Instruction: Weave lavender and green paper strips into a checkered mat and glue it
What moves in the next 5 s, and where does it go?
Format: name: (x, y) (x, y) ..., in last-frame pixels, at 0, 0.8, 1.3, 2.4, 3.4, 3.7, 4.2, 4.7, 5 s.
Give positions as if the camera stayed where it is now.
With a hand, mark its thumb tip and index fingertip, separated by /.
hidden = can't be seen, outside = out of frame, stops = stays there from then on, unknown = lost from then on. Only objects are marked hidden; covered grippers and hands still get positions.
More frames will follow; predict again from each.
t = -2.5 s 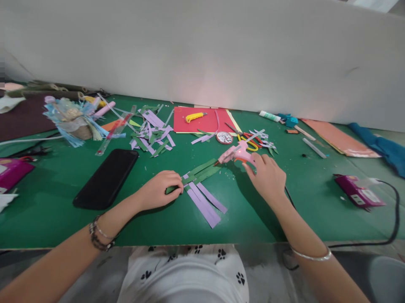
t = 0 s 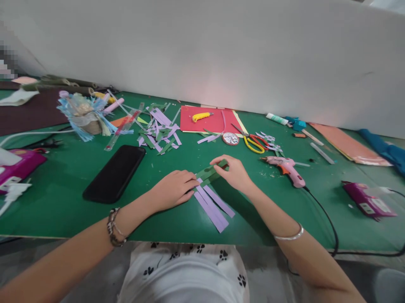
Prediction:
left hand: (192, 191)/(197, 187) (197, 192)/(201, 184) (197, 192)/(201, 184) (197, 192)/(199, 184) (202, 182)/(200, 177) (203, 177)/(203, 170) (207, 172)/(193, 175) (207, 183)/(200, 184) (208, 180)/(197, 185)
right hand: (215, 166)/(210, 166) (222, 165)/(220, 164) (229, 161)/(221, 158) (231, 168)/(218, 167) (217, 172)/(216, 168) (224, 167)/(223, 163) (228, 159)/(221, 153) (227, 159)/(229, 155) (225, 159)/(224, 151)

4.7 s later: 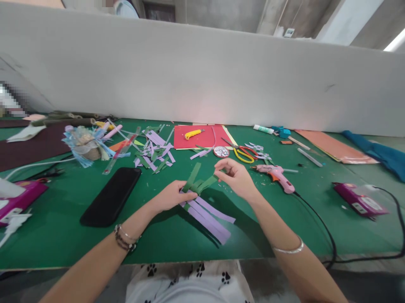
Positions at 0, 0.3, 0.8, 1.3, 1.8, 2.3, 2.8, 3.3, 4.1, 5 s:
left hand: (198, 196)/(192, 198) (199, 194)/(190, 200) (203, 193)/(202, 201) (202, 191)/(201, 199) (199, 192)/(197, 177) (204, 191)/(204, 190) (206, 190)/(206, 193) (206, 191)/(203, 188) (204, 187)/(199, 190) (203, 187)/(199, 190)
right hand: (214, 172)/(216, 168) (212, 172)/(212, 164) (202, 186)/(203, 172) (203, 182)/(205, 184) (207, 181)/(209, 175) (207, 183)/(208, 172) (206, 185)/(204, 172) (204, 188)/(203, 174) (207, 187)/(204, 174) (203, 190)/(202, 178)

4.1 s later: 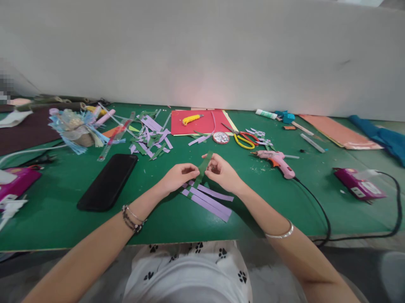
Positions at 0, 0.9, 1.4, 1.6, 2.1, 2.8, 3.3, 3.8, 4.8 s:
pink hot glue gun: (277, 158) (277, 158) (277, 158) (277, 158) (277, 158) (277, 158) (277, 158) (277, 158) (248, 171)
left hand: (202, 173)/(197, 176) (201, 173)/(198, 176) (202, 173)/(197, 177) (202, 172)/(198, 174) (199, 169)/(197, 172) (202, 178)/(197, 177) (200, 171)/(195, 179) (202, 174)/(198, 177) (200, 181)/(199, 183)
right hand: (205, 173)/(202, 160) (201, 176)/(200, 164) (200, 176)/(198, 170) (198, 176)/(196, 170) (200, 173)/(198, 169) (203, 174)/(205, 174) (202, 174)/(202, 175) (238, 159)/(235, 158) (247, 189)/(254, 176)

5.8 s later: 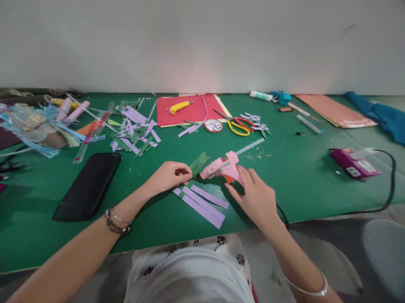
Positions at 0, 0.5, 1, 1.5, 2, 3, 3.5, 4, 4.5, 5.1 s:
pink hot glue gun: (225, 167) (225, 165) (227, 163) (230, 163) (226, 166) (252, 157) (275, 157) stops
left hand: (191, 177)/(190, 181) (192, 177)/(190, 181) (192, 176)/(191, 180) (192, 175)/(191, 179) (193, 175)/(190, 179) (192, 175)/(192, 178) (189, 189)/(194, 176) stops
right hand: (228, 181)/(235, 170) (232, 178)/(236, 168) (233, 176)/(238, 167) (234, 177)/(239, 167) (232, 180)/(236, 170) (250, 172)/(259, 162) (250, 161)/(242, 151) (212, 178)/(202, 168) (212, 178)/(202, 169) (210, 178)/(198, 171)

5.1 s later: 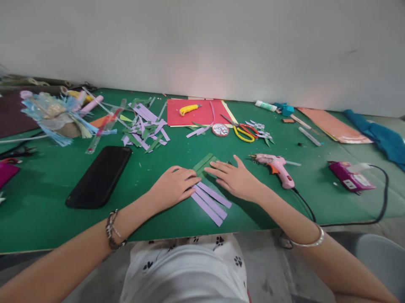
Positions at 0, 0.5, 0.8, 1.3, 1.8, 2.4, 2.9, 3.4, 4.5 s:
woven lavender and green paper strips: (202, 186) (201, 186) (201, 186) (201, 184) (199, 177) (189, 153) (182, 142) (174, 142) (178, 153)
left hand: (195, 187)/(199, 182) (195, 187)/(200, 181) (194, 188)/(199, 181) (192, 186)/(192, 170) (192, 173)/(192, 155) (195, 147)/(190, 151) (182, 132)/(179, 140) (171, 129)/(161, 139) (176, 140)/(167, 152)
right hand: (216, 179)/(205, 171) (212, 180)/(205, 174) (214, 176)/(207, 173) (222, 163)/(215, 162) (227, 158)/(222, 147) (207, 148)/(202, 154) (221, 142)/(223, 151) (227, 137)/(222, 152) (225, 129)/(222, 142)

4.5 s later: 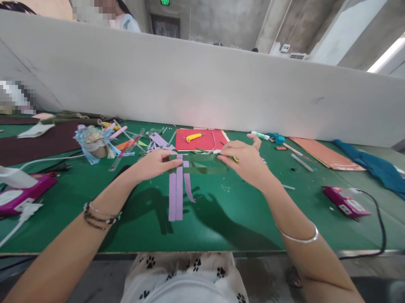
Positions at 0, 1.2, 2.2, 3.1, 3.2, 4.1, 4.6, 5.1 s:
pink hot glue gun: (271, 186) (271, 186) (271, 186) (251, 169) (244, 169) (235, 171) (240, 170) (254, 167)
woven lavender and green paper strips: (185, 171) (200, 190) (201, 193) stops
left hand: (184, 161)/(176, 170) (205, 177)/(208, 177) (203, 176)/(202, 183) stops
right hand: (219, 154)/(218, 164) (207, 174)/(208, 180) (223, 166)/(220, 165) (248, 182)/(254, 178) (241, 181)/(247, 176) (238, 182)/(240, 178) (245, 180)/(246, 175) (255, 179)/(259, 175)

